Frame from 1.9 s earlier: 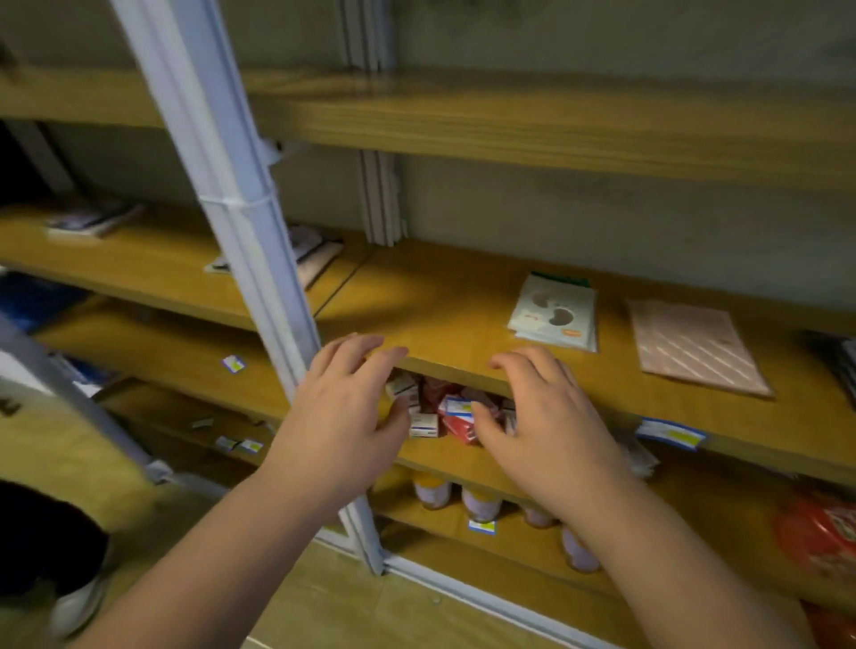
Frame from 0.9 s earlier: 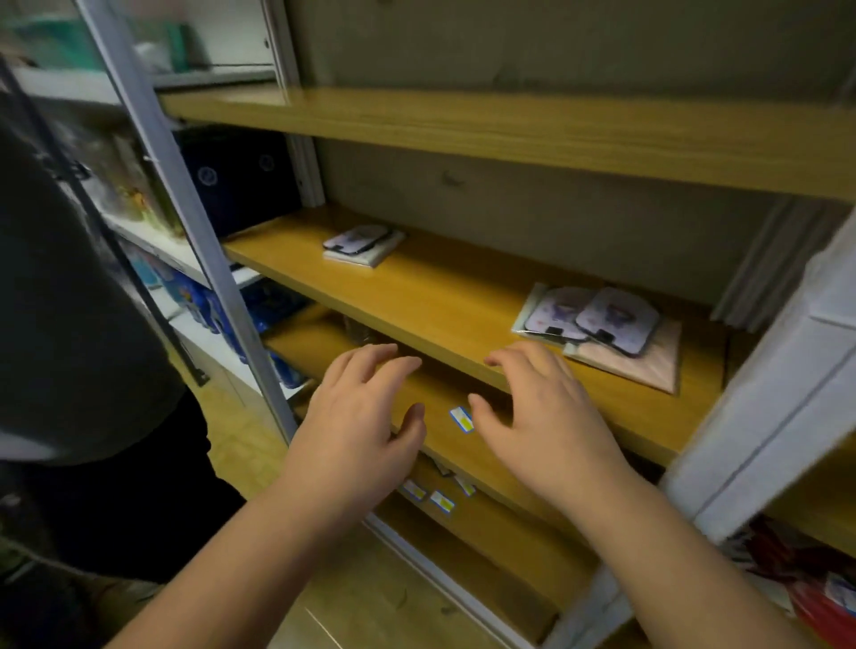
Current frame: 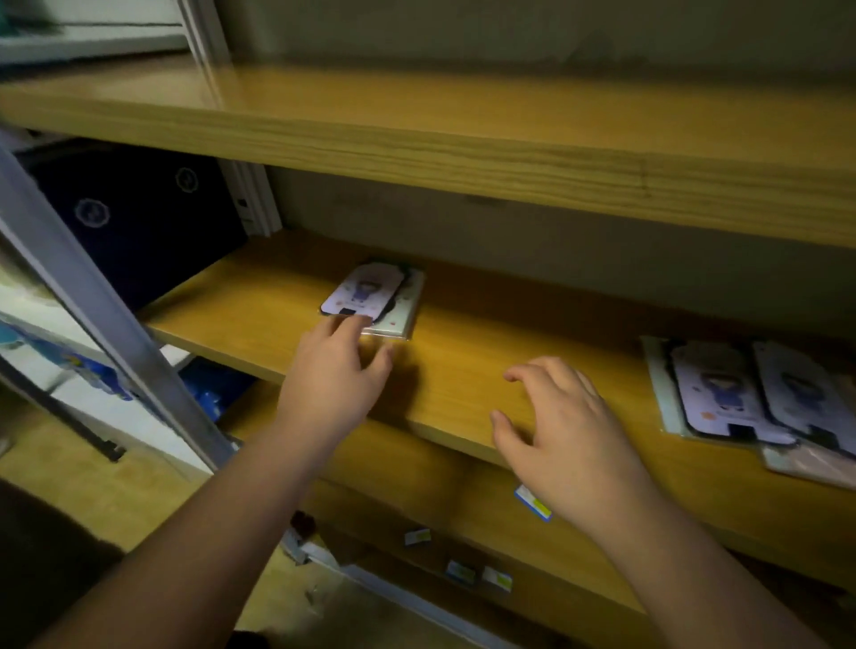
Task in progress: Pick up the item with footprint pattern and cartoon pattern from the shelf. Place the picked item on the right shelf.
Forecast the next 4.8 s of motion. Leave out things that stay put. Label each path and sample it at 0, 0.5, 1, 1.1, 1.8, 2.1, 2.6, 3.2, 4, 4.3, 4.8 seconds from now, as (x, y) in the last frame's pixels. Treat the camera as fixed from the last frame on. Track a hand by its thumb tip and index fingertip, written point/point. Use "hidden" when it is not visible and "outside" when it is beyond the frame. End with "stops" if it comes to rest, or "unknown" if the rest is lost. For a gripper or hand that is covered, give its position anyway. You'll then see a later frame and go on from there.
purple cartoon-girl packet: (364, 290) (361, 287) (321, 308) (311, 312) (292, 319) (322, 318) (471, 391) outside outside outside outside
mint footprint-pattern packet: (397, 308) (397, 308) (397, 308) (389, 295) (394, 307) (450, 335) (640, 419) outside hidden outside outside
left hand: (391, 344)/(368, 312) (373, 304)/(331, 280) (305, 313)/(284, 296) (295, 319)/(273, 299) (271, 331)/(261, 315) (301, 338)/(289, 320) (437, 412)/(441, 383) outside outside outside outside
right hand: (492, 409)/(498, 364) (450, 397)/(465, 357) (386, 314)/(417, 309) (372, 304)/(418, 298) (405, 297)/(403, 302) (480, 324)/(475, 325) (714, 445)/(687, 426) unknown

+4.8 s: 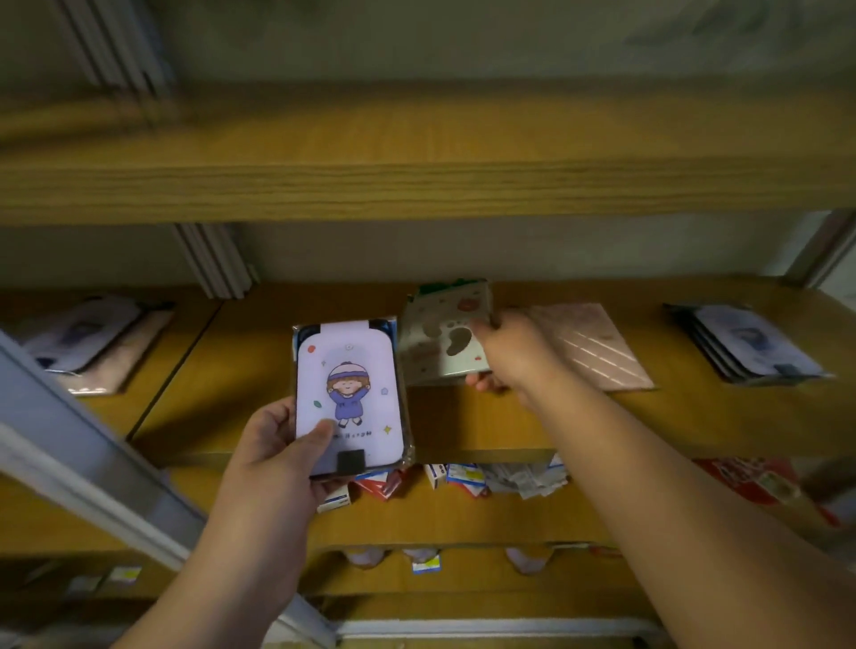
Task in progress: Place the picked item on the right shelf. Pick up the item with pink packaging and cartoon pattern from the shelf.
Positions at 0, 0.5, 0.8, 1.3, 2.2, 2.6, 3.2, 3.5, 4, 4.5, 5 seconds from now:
purple cartoon-girl packet: (349, 397) (398, 395) (491, 374) (743, 339) (744, 330) stops
left hand: (327, 419)/(321, 399) (382, 413)/(371, 395) (477, 400)/(463, 374) (740, 355)/(731, 339) (684, 371)/(667, 325) (475, 404)/(459, 358) (79, 596)/(89, 505) outside outside outside outside
right hand: (475, 318)/(472, 331) (486, 330)/(496, 340) (613, 367)/(615, 350) (843, 447)/(844, 408) (766, 421)/(764, 386) (584, 412)/(580, 378) (231, 552)/(238, 499) outside outside outside outside

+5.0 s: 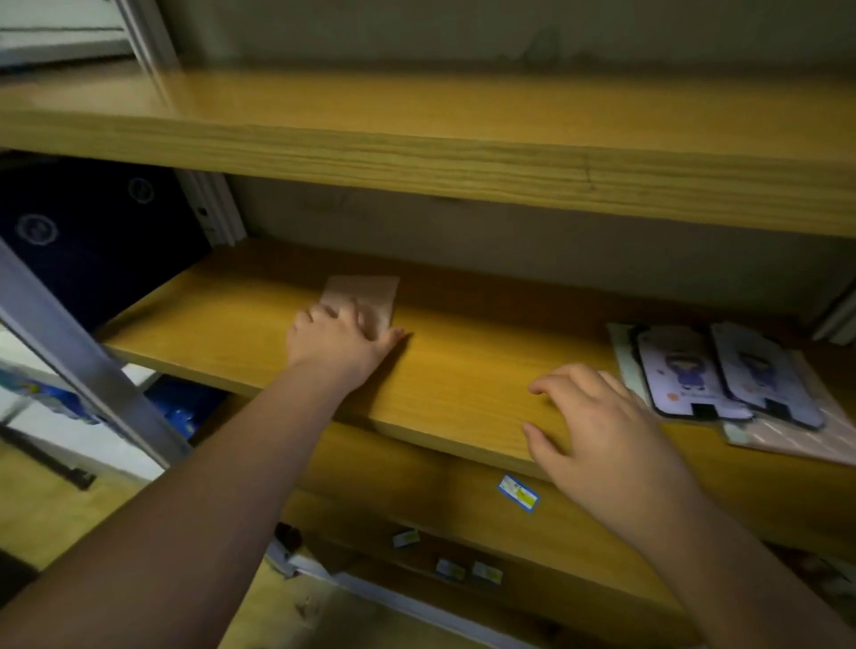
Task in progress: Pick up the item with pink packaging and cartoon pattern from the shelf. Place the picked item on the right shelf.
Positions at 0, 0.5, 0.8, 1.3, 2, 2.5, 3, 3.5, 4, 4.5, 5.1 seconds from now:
pink quilted packet: (358, 305) (371, 320) (389, 330) (575, 403) (619, 399) (613, 398) (690, 442) outside outside outside outside
purple cartoon-girl packet with blue strip: (764, 373) (764, 373) (764, 373) (764, 373) (753, 357) (771, 400) outside outside hidden hidden outside
left hand: (402, 326)/(344, 300) (396, 330)/(340, 293) (382, 338)/(359, 307) (551, 402)/(553, 384) (603, 405)/(598, 379) (594, 403)/(591, 372) (656, 434)/(659, 410) outside outside outside outside
right hand: (525, 426)/(524, 387) (501, 411)/(507, 369) (537, 416)/(547, 376) (737, 409)/(773, 383) (705, 370)/(791, 371) (811, 404)/(797, 404) outside outside unknown

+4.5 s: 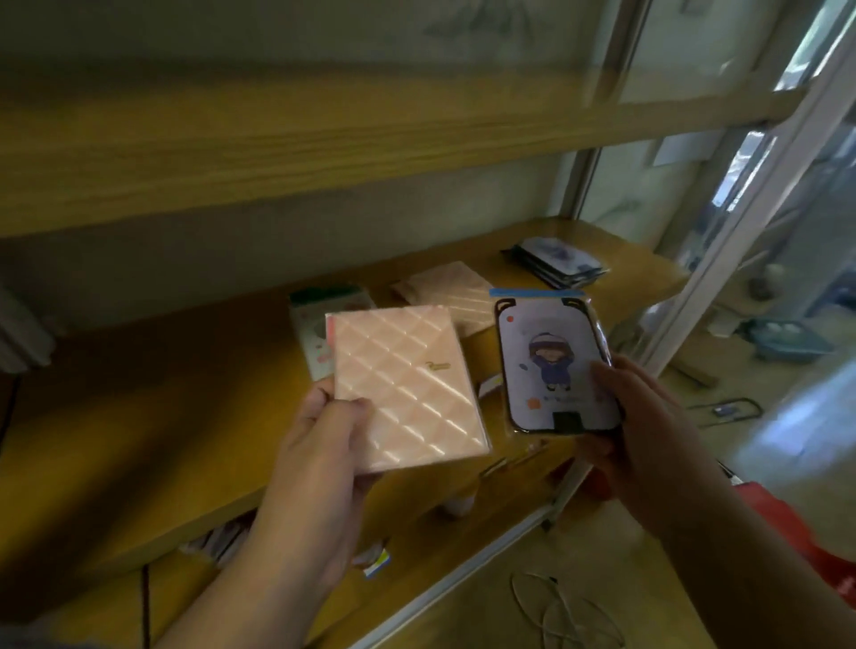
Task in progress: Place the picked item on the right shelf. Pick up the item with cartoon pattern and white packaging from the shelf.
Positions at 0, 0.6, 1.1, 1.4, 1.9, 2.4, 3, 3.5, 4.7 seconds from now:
pink quilted packet: (407, 387) (463, 289) (457, 298) stops
purple cartoon-girl packet with blue strip: (552, 363) (566, 298) (592, 272) (602, 242) (570, 252) stops
left hand: (359, 396)/(360, 369) (472, 289)/(437, 262) (470, 302)/(447, 284) (531, 323)/(514, 287) (558, 321)/(564, 282) (547, 320)/(516, 284) (426, 486)/(364, 448) outside outside
right hand: (588, 366)/(562, 361) (586, 299)/(577, 293) (612, 268)/(605, 260) (617, 238)/(608, 238) (584, 241)/(585, 258) (581, 302)/(557, 285) (493, 396)/(462, 354) outside outside

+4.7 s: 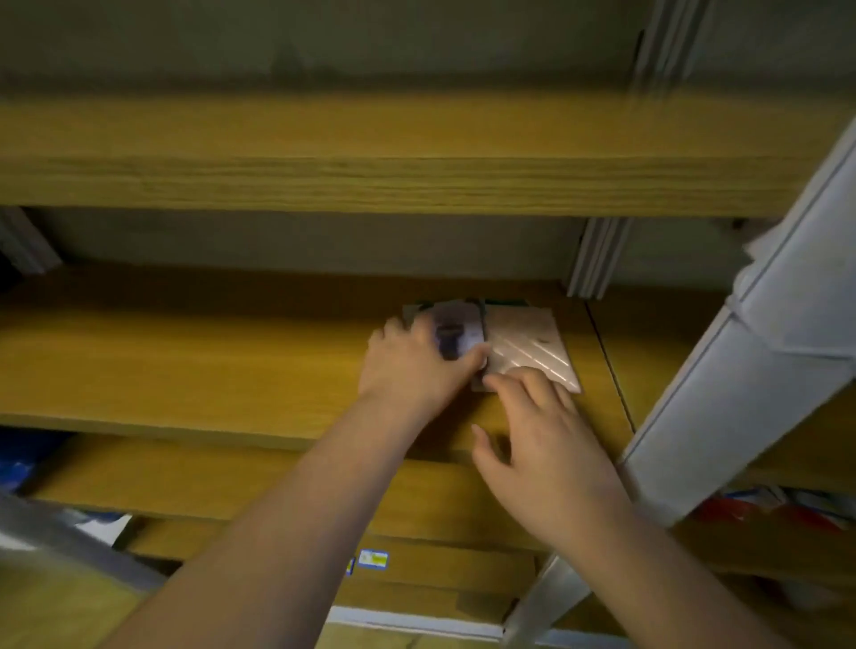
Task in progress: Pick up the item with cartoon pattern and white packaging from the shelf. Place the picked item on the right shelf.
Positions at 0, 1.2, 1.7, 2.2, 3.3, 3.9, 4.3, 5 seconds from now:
purple cartoon-girl packet: (452, 335) (354, 356) (307, 378) (308, 367) outside outside outside outside
mint footprint-pattern packet: hidden (426, 332) (426, 328) (420, 319) outside outside outside outside
left hand: (487, 346)/(427, 325) (354, 345)/(327, 308) (305, 368)/(287, 334) (307, 383)/(308, 341) outside/(723, 645) outside outside outside
right hand: (473, 427)/(478, 372) (418, 370)/(452, 340) (402, 359)/(441, 357) (436, 328)/(433, 340) outside outside outside outside

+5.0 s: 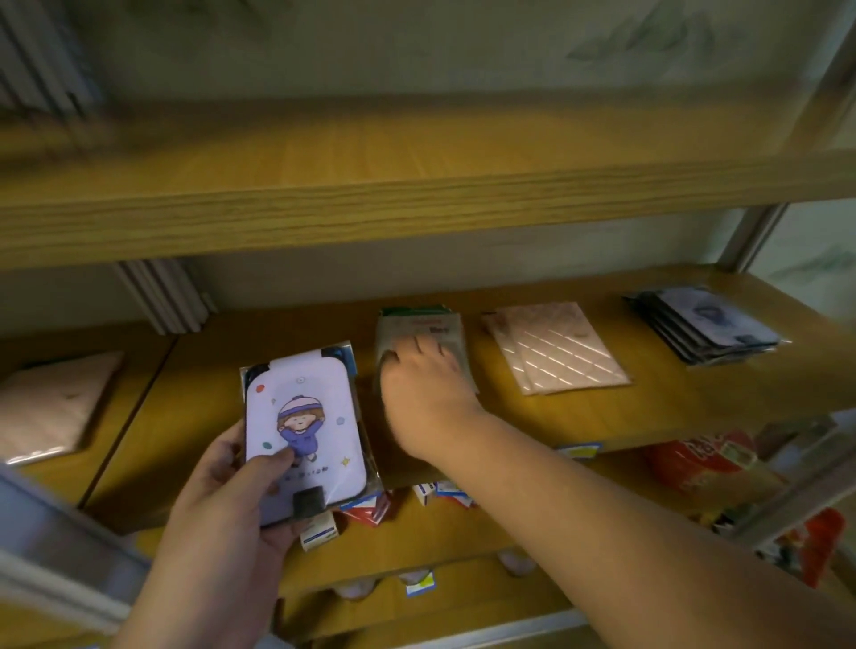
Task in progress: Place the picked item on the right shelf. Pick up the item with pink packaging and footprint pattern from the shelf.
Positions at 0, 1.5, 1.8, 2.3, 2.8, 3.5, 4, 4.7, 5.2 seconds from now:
purple cartoon-girl packet: (304, 432) (709, 310) (719, 311) (719, 311) hidden hidden hidden hidden hidden
pink quilted packet: (53, 405) (53, 405) (53, 405) (53, 405) (53, 405) (53, 405) (48, 411) outside outside
left hand: (296, 448)/(285, 407) (707, 304)/(658, 290) (727, 343)/(688, 303) (482, 504)/(458, 440) outside outside outside outside outside
right hand: (400, 405)/(390, 358) outside (810, 439)/(799, 390) (581, 480)/(569, 428) outside/(121, 612) outside outside outside outside/(6, 427)

